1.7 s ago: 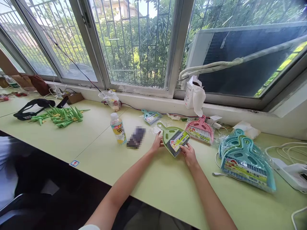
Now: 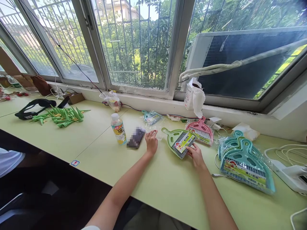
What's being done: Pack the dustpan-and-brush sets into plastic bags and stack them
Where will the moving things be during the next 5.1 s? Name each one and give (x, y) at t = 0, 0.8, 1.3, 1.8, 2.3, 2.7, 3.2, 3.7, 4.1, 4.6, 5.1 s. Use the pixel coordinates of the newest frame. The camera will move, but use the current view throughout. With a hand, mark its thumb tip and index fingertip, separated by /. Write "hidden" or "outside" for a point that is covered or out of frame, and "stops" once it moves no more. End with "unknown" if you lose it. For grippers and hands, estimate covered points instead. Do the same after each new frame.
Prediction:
clear plastic bag: (154, 125) (156, 125) (166, 130) (169, 131) (173, 133) (173, 134) (175, 135) (175, 135) stops
left hand: (155, 139)/(159, 131) (157, 134)/(147, 128) (165, 138)/(162, 132) (170, 142)/(170, 137) (173, 144)/(174, 141) (173, 143)/(172, 140) (173, 145)/(163, 136) (172, 143)/(165, 136) (172, 143)/(173, 143) (177, 147)/(180, 146) (175, 146)/(173, 141)

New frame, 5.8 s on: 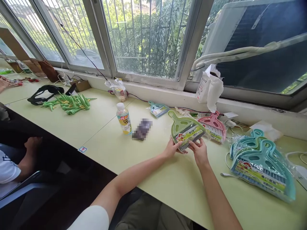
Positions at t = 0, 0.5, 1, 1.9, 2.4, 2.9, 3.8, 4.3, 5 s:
green dustpan-and-brush set: (186, 131) (180, 127) (180, 133) (188, 129) (279, 193) (275, 176) (263, 171) (266, 171) (261, 175)
clear plastic bag: (186, 131) (180, 130) (180, 134) (188, 129) (279, 193) (275, 176) (263, 171) (266, 171) (261, 175)
left hand: (185, 142)/(181, 135) (175, 136)/(175, 132) (173, 140)/(176, 140) (177, 132)/(175, 134) (217, 174)/(223, 162) (233, 165)/(237, 159) (236, 180)/(245, 176) (240, 183)/(254, 179) (221, 165)/(223, 158)
right hand: (189, 140)/(193, 135) (202, 139)/(198, 136) (196, 140)/(196, 140) (196, 139)/(197, 135) (304, 226)/outside (288, 193)/(294, 192) (278, 189)/(290, 192) (251, 179)/(252, 177) (244, 181)/(246, 177)

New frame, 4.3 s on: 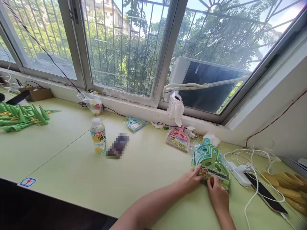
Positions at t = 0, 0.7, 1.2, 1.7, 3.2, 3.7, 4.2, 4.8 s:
green dustpan-and-brush set: (214, 171) (213, 174) (214, 177) stops
clear plastic bag: (214, 171) (213, 174) (214, 177) stops
light blue dustpan: (136, 124) (136, 124) (136, 124) (136, 124) (156, 140) (156, 140) (163, 147) (164, 151)
light blue hand brush: (136, 124) (136, 124) (136, 124) (136, 124) (156, 140) (156, 139) (163, 147) (164, 149)
yellow-green label card: (138, 127) (138, 127) (138, 127) (139, 126) (158, 145) (156, 147) (164, 153) (167, 154)
clear plastic bag: (137, 125) (137, 125) (137, 125) (136, 125) (156, 141) (156, 142) (162, 148) (148, 134)
left hand: (203, 185)/(210, 179) (189, 172)/(190, 165) (148, 143)/(148, 138) (142, 129)/(136, 126) (153, 144)/(150, 141) (148, 142)/(147, 140) (154, 148)/(156, 145) (135, 137)/(139, 137)
right hand: (209, 180)/(210, 178) (205, 183)/(206, 179) (175, 178)/(175, 177) (161, 157)/(160, 158) (159, 159)/(156, 150) (159, 160)/(155, 160) (167, 154)/(169, 151) (170, 155)/(172, 152)

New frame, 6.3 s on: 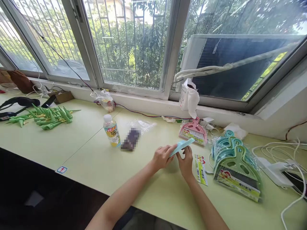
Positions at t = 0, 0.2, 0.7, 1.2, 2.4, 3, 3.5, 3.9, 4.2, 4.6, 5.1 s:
light blue dustpan: (181, 147) (179, 145) (159, 148) (159, 149) (175, 160) (179, 161) (178, 158) (172, 149) (166, 143) (162, 138) (174, 145)
light blue hand brush: (180, 149) (175, 155) (189, 165) (185, 167) (173, 162) (179, 163) (175, 160) (172, 150) (166, 145) (162, 138) (174, 144)
yellow-green label card: (201, 170) (201, 170) (201, 170) (201, 170) (201, 170) (201, 170) (201, 170) (196, 151) (184, 148) stops
left hand: (174, 155)/(177, 145) (170, 148)/(172, 141) (151, 139)/(151, 142) (152, 140)/(151, 141) (165, 149)/(170, 146) (166, 153)/(170, 150) (165, 145)/(164, 137) (168, 147)/(167, 144) (160, 140)/(160, 138) (162, 142)/(157, 136) (176, 155)/(168, 142)
right hand: (177, 150)/(178, 147) (179, 151)/(181, 151) (187, 153)/(192, 159) (184, 157)/(187, 160) (171, 153)/(172, 152) (172, 153)/(173, 154) (173, 151)/(174, 152) (186, 147)/(187, 143) (186, 150)/(185, 149) (184, 149)/(186, 147) (185, 148)/(185, 151)

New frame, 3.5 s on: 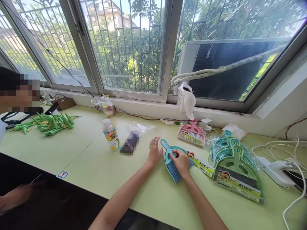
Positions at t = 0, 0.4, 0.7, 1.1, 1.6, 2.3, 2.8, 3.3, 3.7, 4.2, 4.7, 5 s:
light blue dustpan: (177, 160) (170, 151) (165, 146) (160, 140) (172, 147) (171, 144) (171, 143) (173, 145) (171, 144) (177, 144) stops
light blue hand brush: (174, 162) (170, 152) (165, 147) (161, 141) (172, 146) (171, 143) (171, 143) (172, 144) (171, 144) (176, 144) stops
yellow-green label card: (201, 165) (193, 152) (182, 150) (182, 148) (180, 148) (181, 146) (184, 146) (178, 148) (176, 147) (182, 147) stops
clear plastic bag: (141, 129) (141, 129) (141, 129) (141, 129) (141, 129) (141, 129) (141, 129) (141, 129) (141, 129) (141, 130) (148, 134) (154, 135)
left hand: (163, 147)/(163, 140) (166, 150)/(166, 146) (158, 143)/(159, 141) (161, 144)/(155, 138) (174, 156)/(166, 144) (173, 152)/(164, 142) (173, 154)/(165, 141) (175, 155)/(166, 143) (172, 154)/(165, 141) (156, 142)/(153, 134) (156, 145)/(159, 141) (156, 146)/(160, 146)
right hand: (171, 153)/(172, 154) (184, 148)/(185, 144) (184, 151)/(184, 151) (182, 151)/(184, 149) (183, 150)/(183, 153) (182, 149)/(182, 153) (186, 149)/(185, 150) (180, 149)/(182, 151) (177, 149)/(176, 147) (182, 150)/(182, 147) stops

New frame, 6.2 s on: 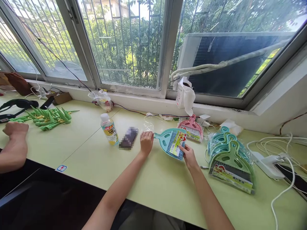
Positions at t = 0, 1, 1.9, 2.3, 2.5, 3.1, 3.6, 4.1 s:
light blue dustpan: (172, 142) (173, 139) (174, 140) (180, 140) (177, 140) (174, 139) stops
light blue hand brush: (172, 142) (173, 138) (173, 139) (179, 140) (176, 139) (174, 138) stops
clear plastic bag: (148, 125) (145, 129) (152, 129) (152, 129) (153, 129) (164, 132) (163, 132) (170, 132)
left hand: (154, 136)/(156, 135) (150, 131)/(141, 126) (159, 137)/(155, 129) (155, 137)/(150, 126) (157, 137)/(152, 126) (169, 147)/(170, 141) (167, 142)/(169, 141) (172, 144)/(169, 139)

